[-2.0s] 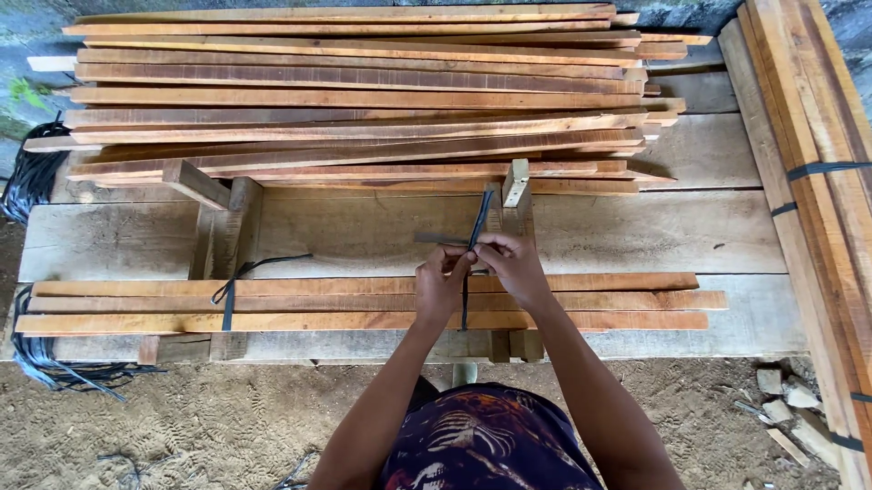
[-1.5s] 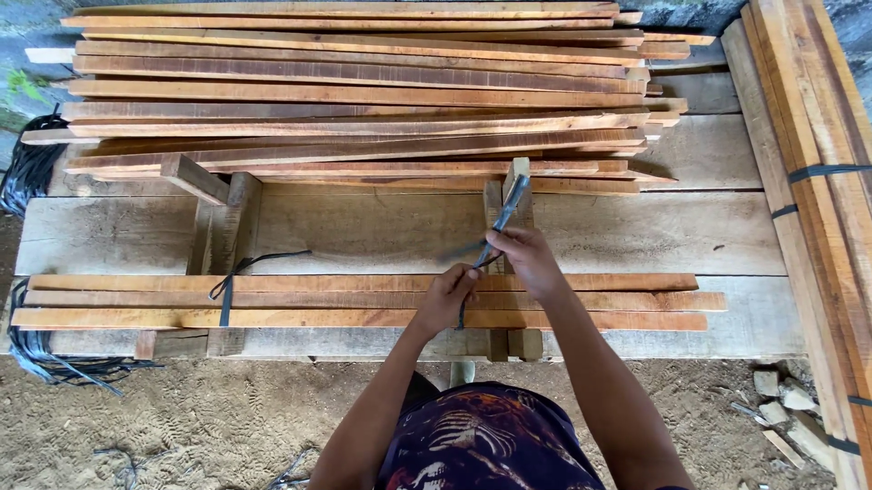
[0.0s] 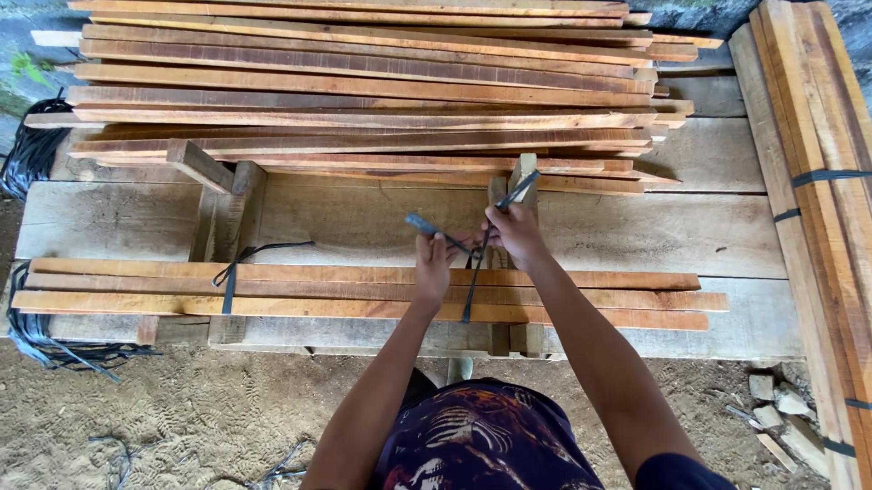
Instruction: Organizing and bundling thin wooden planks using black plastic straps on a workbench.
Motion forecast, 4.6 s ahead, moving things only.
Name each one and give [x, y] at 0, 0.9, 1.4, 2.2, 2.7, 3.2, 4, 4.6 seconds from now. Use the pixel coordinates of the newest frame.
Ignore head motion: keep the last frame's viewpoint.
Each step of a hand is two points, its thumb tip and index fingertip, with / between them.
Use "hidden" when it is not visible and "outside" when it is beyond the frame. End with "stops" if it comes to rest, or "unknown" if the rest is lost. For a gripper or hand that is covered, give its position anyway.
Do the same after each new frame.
black plastic strap: [476, 261] [469, 270] [464, 274] [459, 265] [460, 293] [458, 289] [460, 289] [462, 276]
left hand: [438, 235]/[443, 237] [444, 239]/[453, 243] [440, 274]/[451, 278] [443, 279]/[449, 267] [442, 297]/[446, 277] [439, 274]/[446, 290] [450, 275]/[459, 297] [445, 250]/[449, 268]
right hand: [489, 207]/[488, 216] [484, 196]/[480, 213] [460, 198]/[460, 215] [455, 192]/[456, 208] [466, 241]/[460, 250] [475, 222]/[470, 236] [434, 242]/[444, 250] [458, 210]/[459, 228]

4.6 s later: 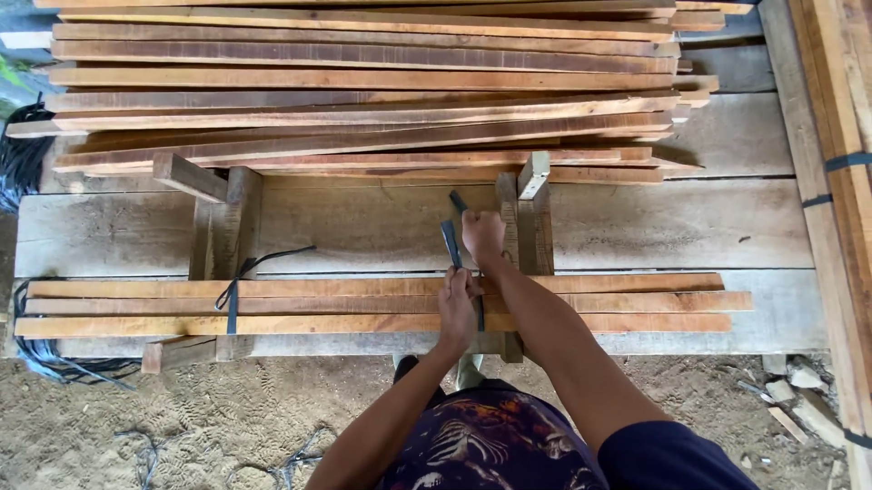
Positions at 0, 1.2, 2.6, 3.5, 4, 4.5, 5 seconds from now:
black plastic strap: [478, 289] [478, 300] [485, 301] [490, 311] [490, 306] [489, 306] [491, 298]
left hand: [461, 268]/[467, 287] [454, 286]/[467, 307] [467, 261]/[469, 278] [480, 287]/[481, 294] [489, 284]/[485, 291] [498, 299]/[485, 290] [499, 294]/[486, 291]
right hand: [470, 214]/[472, 233] [462, 228]/[466, 248] [501, 289]/[511, 298] [504, 318]/[494, 301] [528, 305]/[507, 294] [495, 288]/[493, 264] [502, 302]/[494, 292]

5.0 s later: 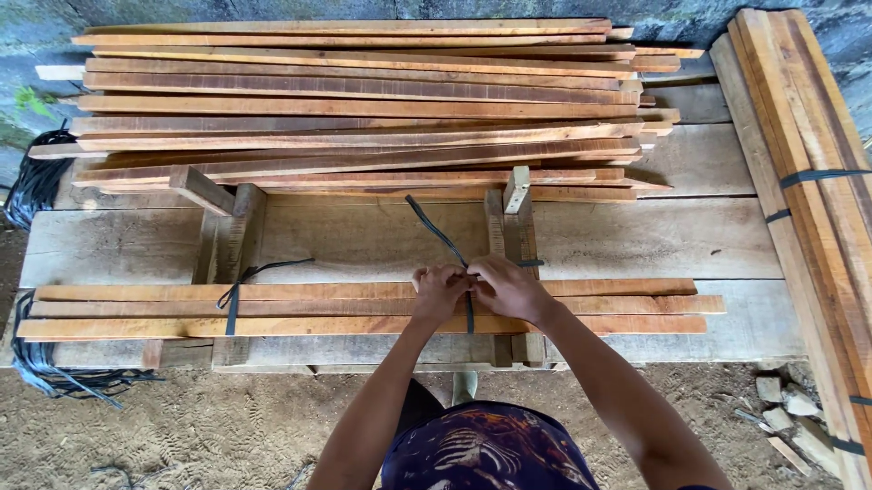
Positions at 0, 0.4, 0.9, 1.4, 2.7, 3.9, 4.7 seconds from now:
black plastic strap: [469, 283] [473, 282] [472, 283] [469, 278] [471, 282] [468, 282] [485, 242]
left hand: [476, 279]/[465, 280] [477, 279]/[470, 277] [469, 284]/[459, 281] [466, 278]/[449, 277] [465, 282]/[461, 282] [471, 302]/[470, 312] [374, 289]/[366, 263]
right hand: [478, 285]/[471, 274] [481, 281]/[472, 271] [479, 280]/[473, 273] [473, 280]/[473, 281] [475, 271]/[477, 270] [448, 252]/[458, 260] [434, 266]/[446, 261]

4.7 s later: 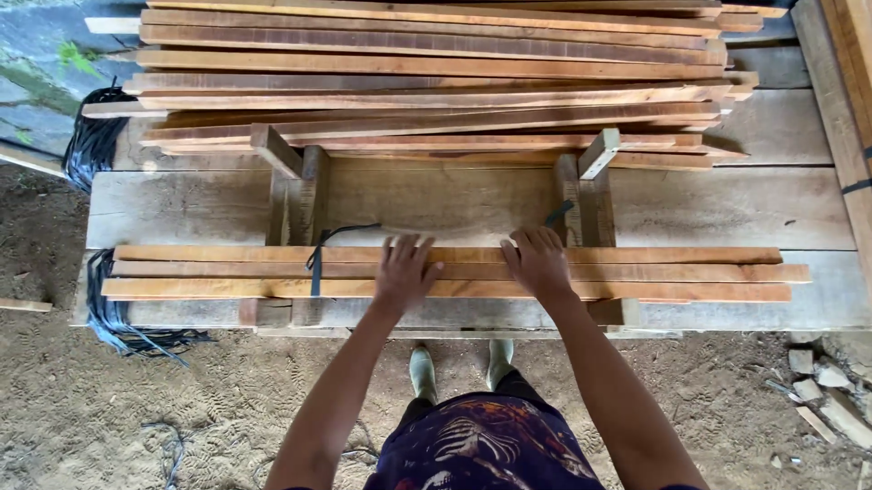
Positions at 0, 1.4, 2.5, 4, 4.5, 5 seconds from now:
bundle of thin wooden planks: [452, 272] [422, 255] [422, 233] [452, 239] [437, 256] [458, 250]
black plastic strap: [557, 215] [543, 223] [546, 230] [541, 270] [546, 248] [550, 226]
left hand: [441, 263]/[432, 236] [393, 278]/[378, 228] [409, 252]/[413, 205] [456, 259]/[441, 216] [588, 276]/[584, 216] [619, 264]/[598, 220]
right hand: [503, 240]/[514, 235] [484, 270]/[496, 230] [428, 254]/[427, 206] [515, 261]/[506, 217] [638, 269]/[648, 214] [658, 264]/[668, 225]

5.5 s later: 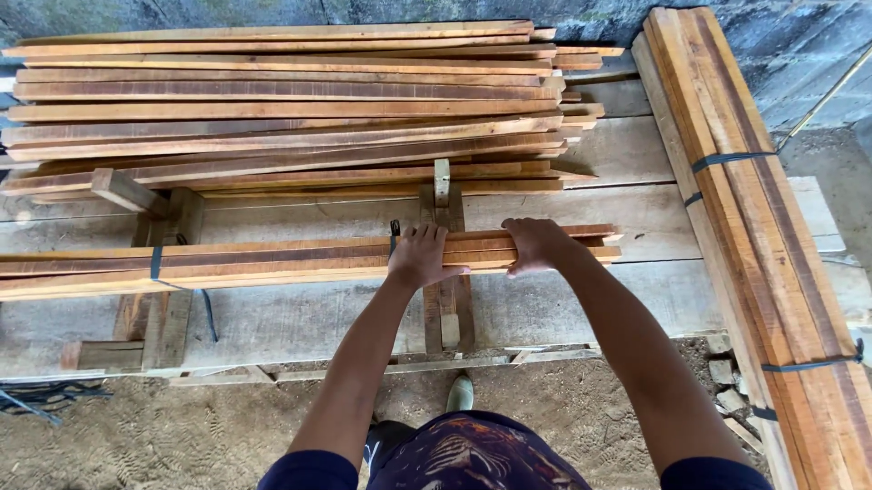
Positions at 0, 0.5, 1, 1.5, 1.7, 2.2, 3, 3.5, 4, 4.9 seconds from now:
bundle of thin wooden planks: [270, 263] [269, 262] [267, 264] [270, 266] [278, 264] [304, 255] [300, 253] [288, 250] [282, 263] [251, 265]
black plastic strap: [394, 240] [393, 241] [393, 242] [393, 252] [393, 256] [404, 244] [398, 243] [382, 240] [355, 254] [297, 259]
left hand: [461, 270]/[440, 234] [461, 271]/[437, 232] [454, 273]/[440, 231] [436, 287]/[427, 224] [373, 287]/[358, 225] [259, 281]/[252, 231] [256, 276]/[243, 238] [245, 277]/[238, 231] [144, 291]/[130, 240] [80, 290]/[61, 253]
right hand: [513, 279]/[510, 233] [510, 271]/[513, 240] [506, 270]/[510, 238] [468, 277]/[485, 222] [434, 283]/[456, 223] [337, 281]/[338, 224] [329, 273]/[340, 237] [314, 270]/[332, 233] [219, 283]/[240, 240] [100, 289]/[132, 248]

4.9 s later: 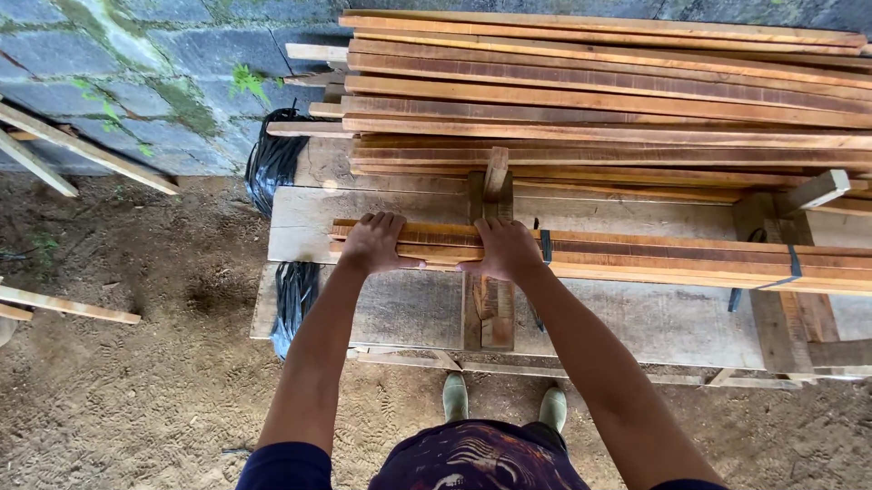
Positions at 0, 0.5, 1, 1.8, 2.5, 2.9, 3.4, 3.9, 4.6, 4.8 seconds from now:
bundle of thin wooden planks: [665, 261] [665, 259] [664, 253] [648, 254] [659, 239] [656, 221] [652, 225] [642, 225] [641, 213] [644, 212]
black plastic strap: [793, 264] [790, 262] [795, 256] [788, 258] [796, 239] [774, 226] [773, 231] [764, 230] [783, 208] [784, 207]
left hand: [419, 264]/[402, 224] [420, 263]/[402, 225] [469, 270]/[469, 219] [607, 279]/[598, 221] [636, 242]/[626, 218] [625, 229]/[608, 197] [592, 235]/[618, 210] [561, 247]/[608, 206] [570, 229]/[579, 208] [583, 223]/[587, 192]
right hand: [460, 266]/[480, 227] [461, 264]/[483, 232] [466, 268]/[482, 225] [643, 279]/[650, 222] [712, 247]/[731, 221] [697, 240]/[721, 202] [710, 243]/[721, 208] [702, 252]/[711, 205] [727, 241]/[700, 195] [730, 240]/[706, 191]

